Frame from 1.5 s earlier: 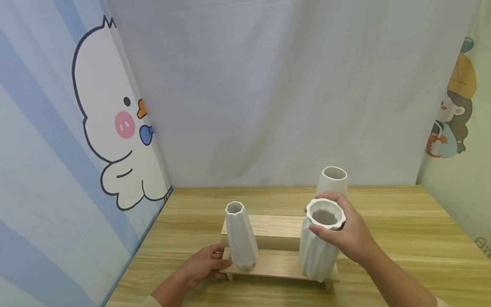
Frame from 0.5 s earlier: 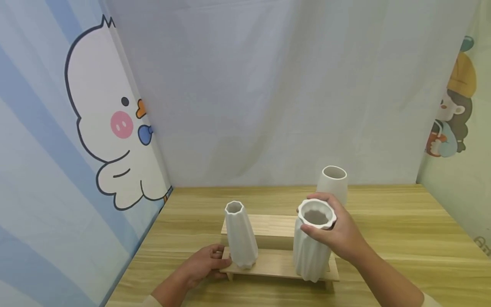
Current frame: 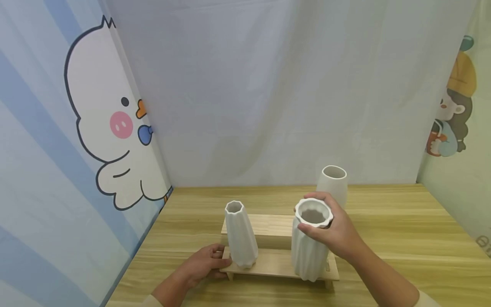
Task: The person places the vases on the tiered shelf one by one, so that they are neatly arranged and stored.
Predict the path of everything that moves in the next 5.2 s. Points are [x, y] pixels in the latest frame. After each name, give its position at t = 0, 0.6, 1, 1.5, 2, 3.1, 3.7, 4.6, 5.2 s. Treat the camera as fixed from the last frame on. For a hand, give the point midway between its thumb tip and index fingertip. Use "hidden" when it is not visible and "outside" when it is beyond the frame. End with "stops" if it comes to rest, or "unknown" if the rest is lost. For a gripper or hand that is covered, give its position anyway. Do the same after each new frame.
right hand: [296, 209] [296, 209] [296, 209] [297, 209] [302, 205] [344, 168] [340, 167] [326, 166] [321, 166]

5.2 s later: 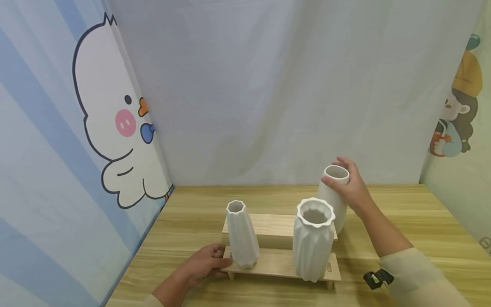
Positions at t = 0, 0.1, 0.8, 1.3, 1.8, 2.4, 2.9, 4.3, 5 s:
tall smooth white vase: [333, 198] [333, 197] [333, 197] [333, 197] [334, 198] [336, 199] [337, 199] [343, 184] [341, 176]
right hand: [323, 165] [323, 166] [320, 170] [322, 171] [323, 171] [326, 172] [328, 172] [337, 151] [335, 143]

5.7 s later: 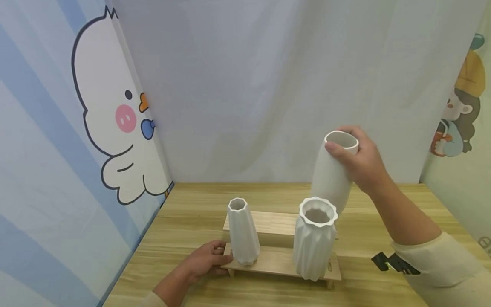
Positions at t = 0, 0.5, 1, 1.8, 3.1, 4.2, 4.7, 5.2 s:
tall smooth white vase: [332, 174] [322, 178] [319, 182] stops
right hand: [322, 141] [312, 145] [307, 149] [304, 151] [304, 149] [305, 148] [305, 149] [310, 147]

